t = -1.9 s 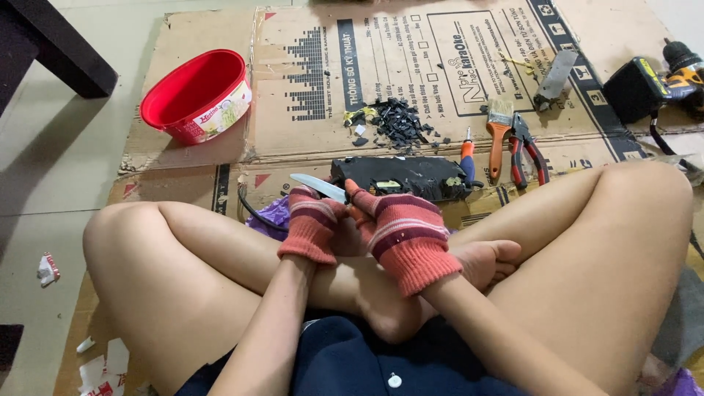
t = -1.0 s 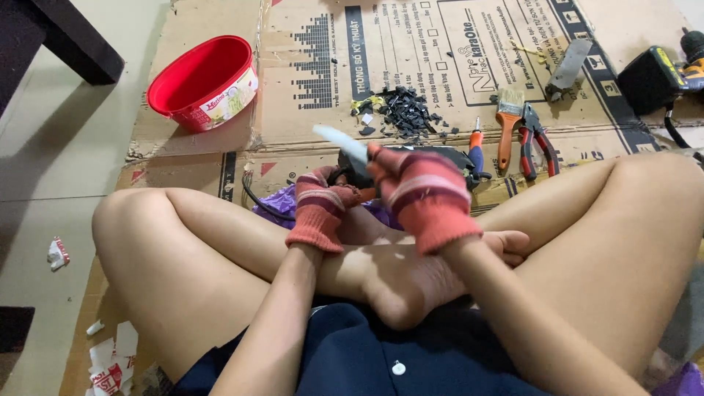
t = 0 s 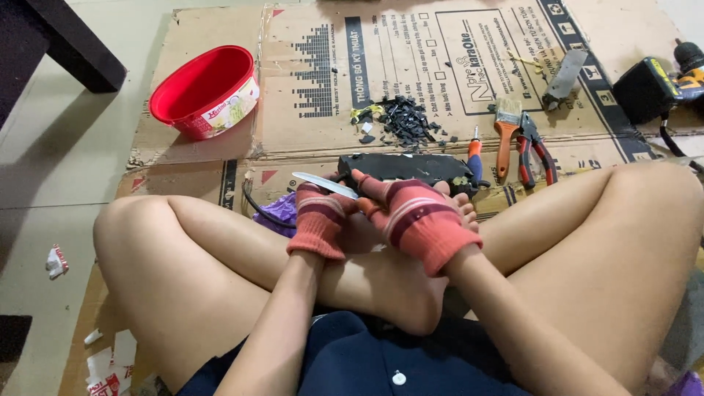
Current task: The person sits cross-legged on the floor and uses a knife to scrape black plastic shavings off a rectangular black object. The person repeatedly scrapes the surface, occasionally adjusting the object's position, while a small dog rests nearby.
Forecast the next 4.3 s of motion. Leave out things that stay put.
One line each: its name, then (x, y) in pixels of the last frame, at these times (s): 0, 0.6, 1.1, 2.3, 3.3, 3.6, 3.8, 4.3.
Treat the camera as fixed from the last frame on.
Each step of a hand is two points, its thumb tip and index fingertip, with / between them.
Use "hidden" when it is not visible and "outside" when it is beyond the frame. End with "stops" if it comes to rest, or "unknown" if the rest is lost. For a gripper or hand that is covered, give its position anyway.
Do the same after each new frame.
knife with yellow handle: (349, 192) (443, 149) (454, 167) (470, 174) stops
rectangular black block with cable: (405, 174) (394, 174) (389, 173) (395, 177) (398, 169) (400, 165) (399, 169) (395, 172)
left hand: (343, 180)/(341, 175) (354, 172)/(334, 174) (352, 178)/(333, 182) (342, 203)/(325, 197) (355, 185)/(327, 179) (355, 181)/(333, 173) (351, 189)/(329, 181) (353, 191)/(324, 183)
right hand: (372, 207)/(362, 183) (448, 165)/(447, 152) (447, 194)/(448, 187) (362, 212)/(358, 208) (337, 221)/(348, 222) (341, 219)/(352, 213) (341, 225)/(356, 227) (347, 241)/(359, 240)

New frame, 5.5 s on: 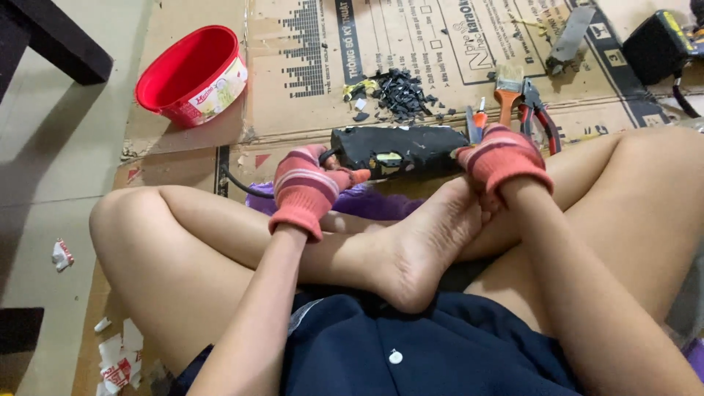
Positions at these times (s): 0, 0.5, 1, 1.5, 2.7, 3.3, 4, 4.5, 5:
knife with yellow handle: (474, 137) (484, 138) (479, 128) (485, 116) (498, 116) (401, 171) (406, 176) (394, 167) (393, 163)
rectangular black block with cable: (398, 151) (412, 125) (418, 123) (424, 118) (420, 146) (428, 143) stops
left hand: (369, 175)/(339, 173) (400, 131)/(365, 129) (397, 128)/(361, 126) (414, 113)/(380, 113) (411, 174)/(375, 174) (393, 182)/(377, 180) (386, 183)/(377, 182) (387, 187)/(375, 189) (392, 184)/(378, 181)
right hand: (439, 175)/(458, 163) (471, 153)/(491, 154) (484, 143)/(503, 124) (481, 135)/(489, 136) (481, 132)/(484, 127) (416, 182)/(408, 161) (417, 190)/(409, 156) (404, 185)/(395, 161) (397, 180)/(397, 160)

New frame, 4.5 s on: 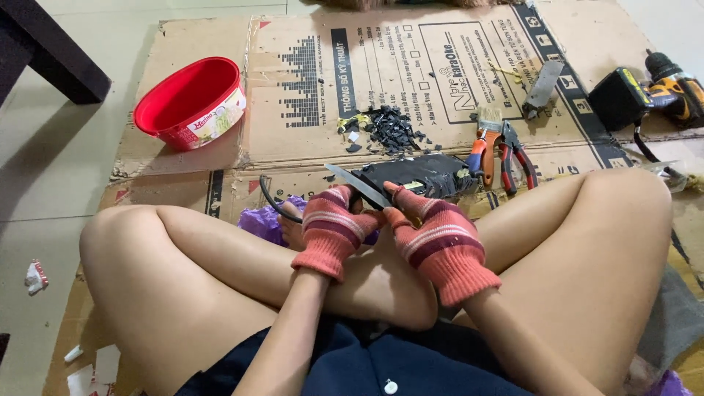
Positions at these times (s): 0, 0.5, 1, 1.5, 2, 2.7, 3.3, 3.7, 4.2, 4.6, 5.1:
knife with yellow handle: (382, 201) (381, 197) (380, 197) (379, 194) (379, 198) (403, 102) (417, 150) (422, 213) (396, 218) (395, 212) (392, 205)
left hand: (374, 219)/(362, 220) (378, 216)/(365, 212) (380, 217)/(366, 212) (378, 220)/(361, 216) (378, 222)/(361, 218) (385, 220)/(370, 216) (388, 225)/(374, 219) (388, 219)/(370, 217) (383, 221)/(368, 218) (384, 226)/(371, 221) (381, 229)/(372, 222)
right hand: (390, 218)/(382, 194) (384, 213)/(383, 193) (384, 212)/(384, 193) (390, 222)/(386, 191) (389, 226)/(387, 195) (404, 117)/(412, 110) (419, 165)/(413, 155) (426, 221)/(425, 210) (406, 230)/(406, 193) (402, 231)/(401, 201) (401, 223)/(402, 196)

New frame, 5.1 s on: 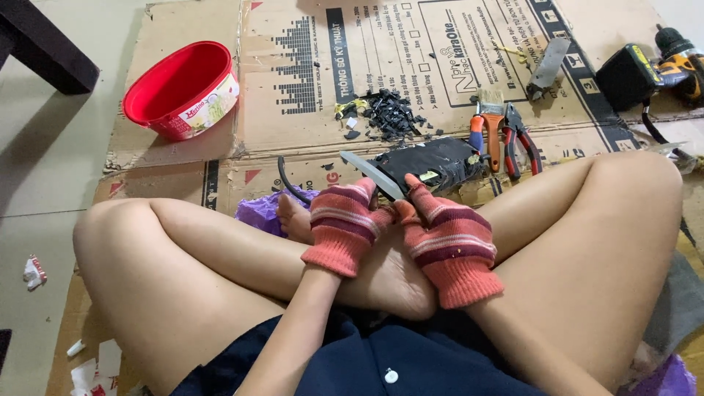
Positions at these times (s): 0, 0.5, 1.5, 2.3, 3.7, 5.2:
knife with yellow handle: (395, 192) (394, 194) (392, 194) (393, 193) (432, 116) (396, 187)
right hand: (405, 210)/(405, 183) (399, 221)/(396, 194) (406, 224)/(399, 198) (407, 223)/(406, 201) (433, 109)/(436, 111) (401, 205)/(404, 178)

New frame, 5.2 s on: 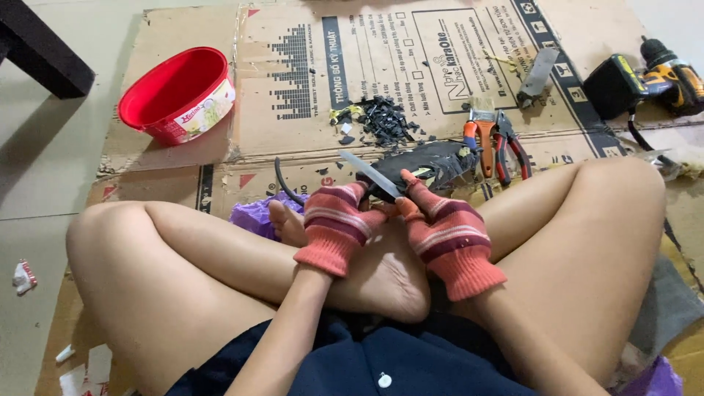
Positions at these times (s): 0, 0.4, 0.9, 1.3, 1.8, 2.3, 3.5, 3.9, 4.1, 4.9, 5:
knife with yellow handle: (393, 190) (395, 186) (402, 191) (420, 125) (384, 154) (406, 114) (391, 200) (391, 191) (391, 190) (388, 185) (388, 184)
right hand: (397, 208)/(400, 181) (402, 203)/(402, 179) (412, 210)/(407, 182) (425, 144)/(430, 116) (394, 168)/(387, 146) (419, 137)/(409, 95) (398, 212)/(397, 192) (403, 214)/(396, 189) (403, 212)/(396, 190) (393, 200)/(390, 190) (392, 196)/(391, 186)

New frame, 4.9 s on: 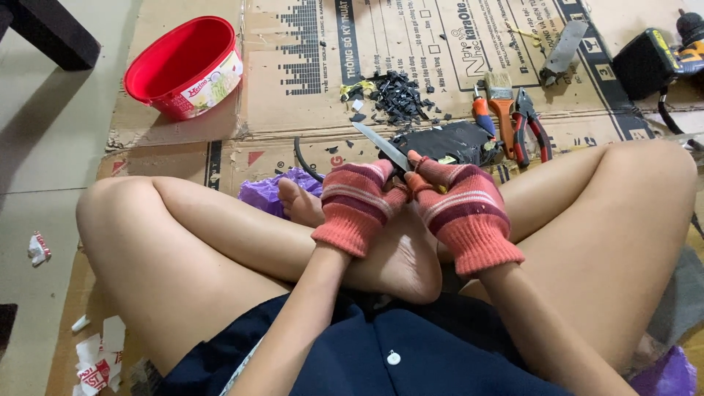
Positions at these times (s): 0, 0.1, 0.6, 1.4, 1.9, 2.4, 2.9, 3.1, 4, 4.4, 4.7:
knife with yellow handle: (403, 163) (403, 162) (403, 165) (404, 164) (414, 147) (429, 93) (424, 168) (420, 166) (423, 169) (417, 164) (410, 164)
right hand: (408, 179)/(404, 168) (407, 174)/(405, 165) (407, 181)/(405, 170) (415, 181)/(409, 168) (426, 167)/(418, 144) (436, 107)/(435, 92) (435, 179)/(428, 144) (429, 177)/(421, 144) (434, 176)/(420, 145) (427, 173)/(413, 143) (418, 172)/(405, 145)

